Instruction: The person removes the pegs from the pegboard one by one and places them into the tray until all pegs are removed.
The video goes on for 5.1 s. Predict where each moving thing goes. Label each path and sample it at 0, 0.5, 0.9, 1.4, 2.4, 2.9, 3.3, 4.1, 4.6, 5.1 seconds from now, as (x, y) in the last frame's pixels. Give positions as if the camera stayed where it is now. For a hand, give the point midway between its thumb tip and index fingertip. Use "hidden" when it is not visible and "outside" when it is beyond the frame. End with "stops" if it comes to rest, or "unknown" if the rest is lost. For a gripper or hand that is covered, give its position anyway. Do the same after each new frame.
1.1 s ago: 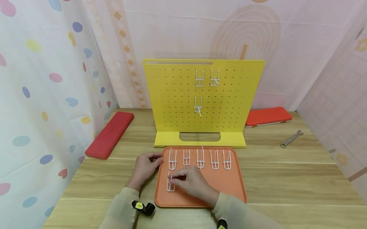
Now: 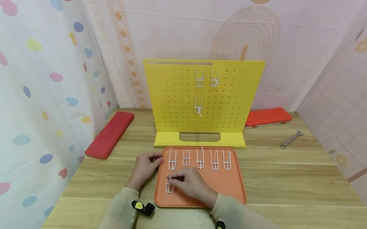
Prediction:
right hand: (159, 179) (160, 178) (160, 178) (161, 178) (188, 134) (193, 118) (191, 116) stops

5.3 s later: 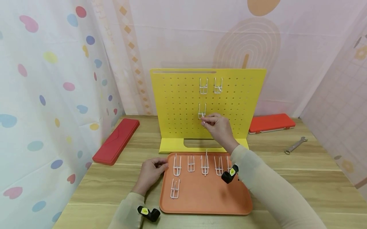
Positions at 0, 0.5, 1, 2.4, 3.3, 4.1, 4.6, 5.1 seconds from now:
long white wire peg hook: (202, 113) (202, 113) (202, 114) (202, 114) (202, 113) (201, 112) (202, 116) (205, 130)

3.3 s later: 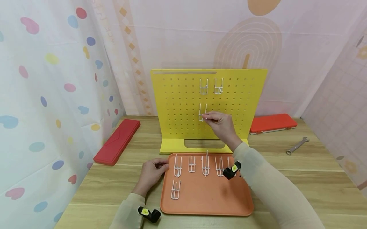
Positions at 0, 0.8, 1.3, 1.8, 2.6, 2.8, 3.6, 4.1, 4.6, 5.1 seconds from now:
long white wire peg hook: (202, 114) (202, 112) (202, 116) (205, 131) (208, 167) (204, 179) (191, 189) stops
right hand: (195, 118) (195, 118) (197, 119) (199, 120) (197, 149) (192, 158) (181, 177) (181, 180) (182, 183) (183, 184)

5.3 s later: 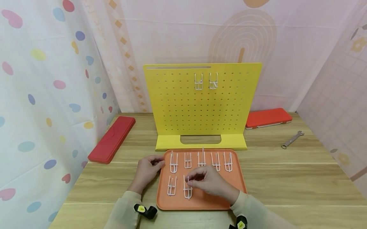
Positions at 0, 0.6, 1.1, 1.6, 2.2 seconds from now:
right hand: (179, 181) (181, 175) (203, 138) (212, 98) (207, 89)

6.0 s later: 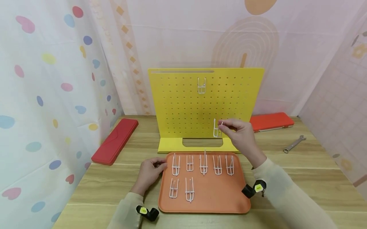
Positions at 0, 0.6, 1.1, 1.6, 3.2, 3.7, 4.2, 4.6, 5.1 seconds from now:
white wire peg hook: (217, 128) (214, 161) (209, 178) (206, 185) (205, 188) stops
right hand: (210, 126) (206, 156) (201, 171) (196, 177) (195, 182) (196, 182) (199, 176) (204, 161) (206, 128)

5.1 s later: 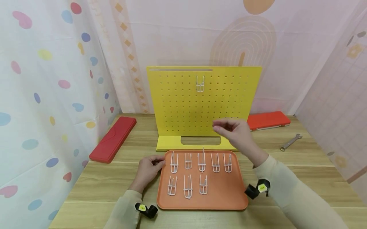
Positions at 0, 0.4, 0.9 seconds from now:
right hand: (204, 127) (201, 101) unknown

